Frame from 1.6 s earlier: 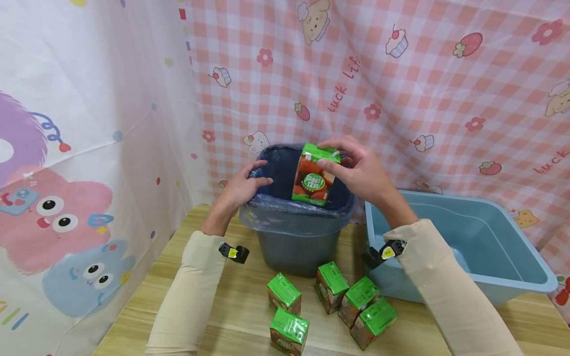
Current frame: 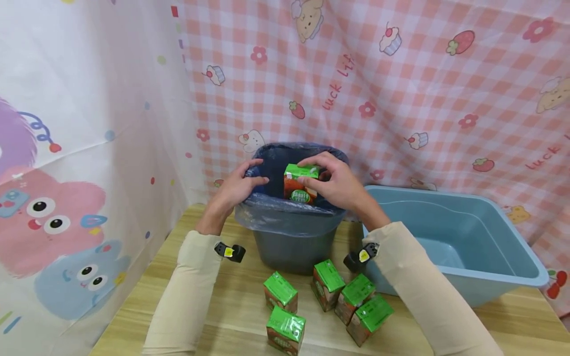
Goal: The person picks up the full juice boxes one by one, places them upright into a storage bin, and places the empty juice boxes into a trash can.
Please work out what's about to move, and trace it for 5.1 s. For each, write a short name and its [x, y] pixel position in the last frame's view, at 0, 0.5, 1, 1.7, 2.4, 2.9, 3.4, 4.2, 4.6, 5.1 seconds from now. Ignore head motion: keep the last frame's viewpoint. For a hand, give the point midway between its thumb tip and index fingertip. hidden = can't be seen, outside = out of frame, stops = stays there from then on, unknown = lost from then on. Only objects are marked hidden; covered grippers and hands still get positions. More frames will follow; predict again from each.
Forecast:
green and red juice box: [301, 184] [301, 185] [301, 187] [301, 187] [294, 195] hidden hidden hidden hidden hidden
right hand: [297, 173] [296, 175] [296, 177] [295, 178] [295, 179] [295, 178] [295, 179] [303, 171] [306, 174] [301, 193]

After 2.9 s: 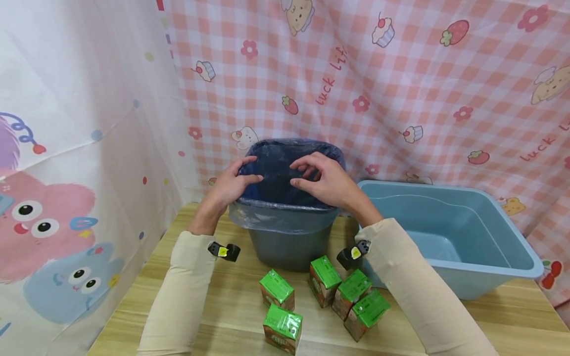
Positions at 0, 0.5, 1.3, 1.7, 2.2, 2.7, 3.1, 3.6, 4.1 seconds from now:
right hand: [289, 176] [289, 176] [296, 168] [300, 171] [294, 191] [283, 224] [277, 259] [275, 299] [277, 316]

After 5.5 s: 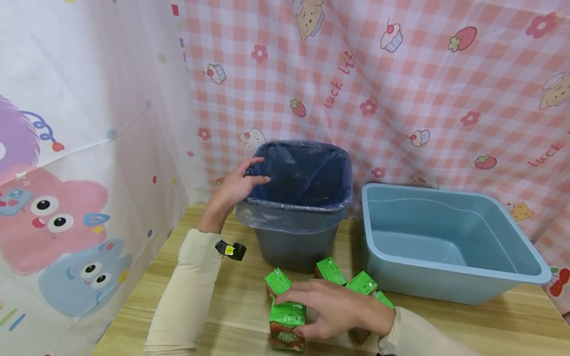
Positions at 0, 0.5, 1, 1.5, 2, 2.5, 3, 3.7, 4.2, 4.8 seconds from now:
green and red juice box: [288, 325] [289, 313] [293, 285] [299, 259] [301, 241] [298, 215] [307, 182] [310, 171] [301, 177] [299, 182]
right hand: [282, 309] [285, 296] [291, 270] [299, 248] [303, 229] [305, 205] [318, 173] [318, 162] [306, 169] [302, 176]

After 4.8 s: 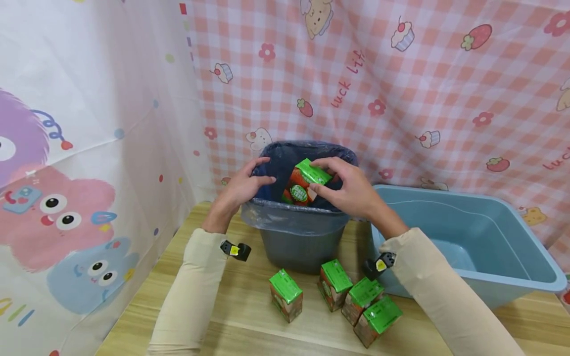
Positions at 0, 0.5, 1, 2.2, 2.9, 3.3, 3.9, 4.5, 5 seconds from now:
right hand: [308, 176] [308, 179] [307, 180] [310, 179] [300, 205] [293, 223] [284, 255] [282, 270] [279, 278]

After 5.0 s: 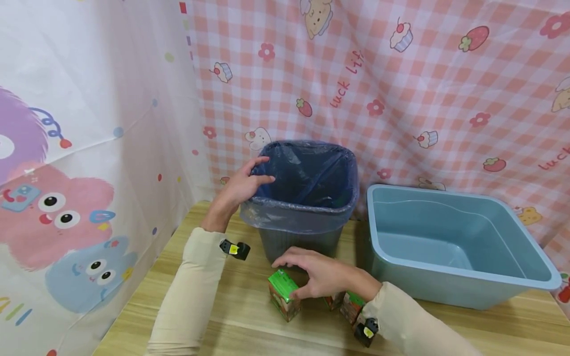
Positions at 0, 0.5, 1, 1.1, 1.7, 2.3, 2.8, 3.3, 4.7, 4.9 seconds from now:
green and red juice box: [285, 294] [285, 295] [286, 298] [286, 299] [288, 294] [290, 285] [289, 280] [291, 267] [317, 179] [321, 170]
right hand: [278, 277] [277, 284] [278, 286] [278, 286] [281, 280] [281, 271] [281, 264] [284, 252] [324, 167] [327, 159]

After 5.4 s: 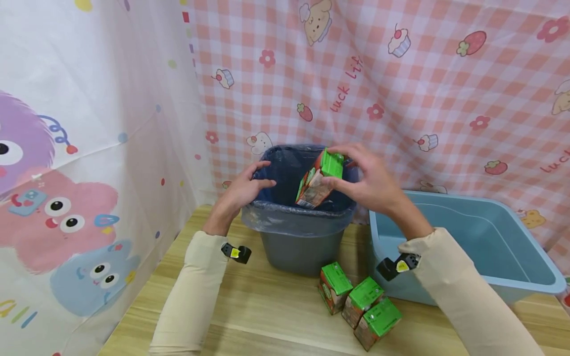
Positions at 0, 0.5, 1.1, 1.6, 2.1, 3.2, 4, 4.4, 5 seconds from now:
green and red juice box: [319, 179] [312, 184] [311, 188] hidden hidden hidden hidden hidden hidden
right hand: [322, 167] [310, 176] [306, 182] [308, 180] [325, 174] [401, 191] [500, 216] [511, 230] [505, 235]

